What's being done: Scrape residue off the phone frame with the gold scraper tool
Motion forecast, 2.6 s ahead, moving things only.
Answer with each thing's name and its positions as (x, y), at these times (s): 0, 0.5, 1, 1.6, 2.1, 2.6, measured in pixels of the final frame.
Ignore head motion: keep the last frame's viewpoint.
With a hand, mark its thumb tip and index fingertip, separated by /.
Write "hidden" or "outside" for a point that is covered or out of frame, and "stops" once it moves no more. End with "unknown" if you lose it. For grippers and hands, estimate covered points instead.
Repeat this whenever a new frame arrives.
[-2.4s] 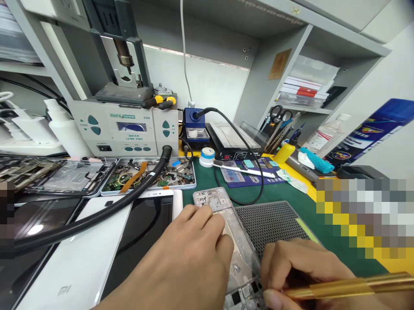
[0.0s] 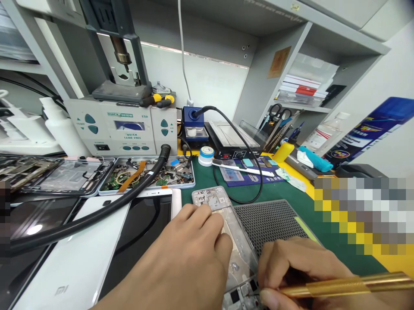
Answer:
gold scraper tool: hidden (300, 255) (290, 237) (306, 241) (307, 236) (308, 229)
left hand: (221, 257)/(219, 263) (229, 253)/(225, 251) (219, 252)/(221, 257) (215, 247)/(221, 255) (218, 244)/(227, 251) unknown

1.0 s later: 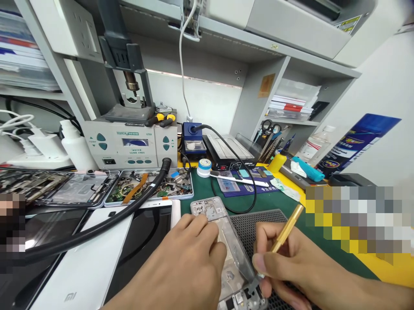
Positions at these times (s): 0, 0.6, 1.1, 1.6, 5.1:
gold scraper tool: (279, 244) (289, 245) (290, 241) (291, 235) (289, 273)
left hand: (215, 261)/(218, 266) (212, 256)/(217, 264) (215, 252)/(223, 260) unknown
right hand: (246, 267)/(263, 260) (269, 263)/(271, 260) (266, 256)/(264, 252) (262, 246)/(263, 248) (252, 297)/(261, 298)

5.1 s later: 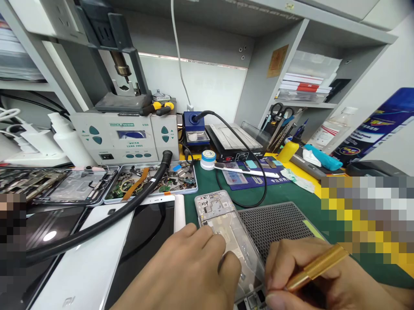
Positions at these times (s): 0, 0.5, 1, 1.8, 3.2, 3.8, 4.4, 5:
gold scraper tool: (308, 275) hidden hidden (315, 283) (317, 283) (322, 282) stops
left hand: (221, 268)/(222, 286) (222, 272)/(223, 285) (222, 271)/(222, 287) (216, 272)/(222, 282) (223, 277)/(223, 282) (219, 271)/(221, 283) (217, 272)/(223, 282) (215, 275)/(222, 285)

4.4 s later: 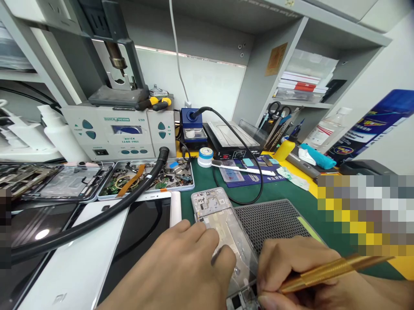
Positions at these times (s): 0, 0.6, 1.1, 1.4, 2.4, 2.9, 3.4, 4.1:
gold scraper tool: (316, 276) (314, 275) (317, 276) (319, 277) (324, 279) stops
right hand: (256, 295)/(272, 304) outside/(251, 298) (258, 300)/(272, 309) (261, 302)/(270, 305) (261, 299)/(272, 307) (260, 300)/(271, 308) (261, 303)/(273, 309) (259, 297)/(271, 306)

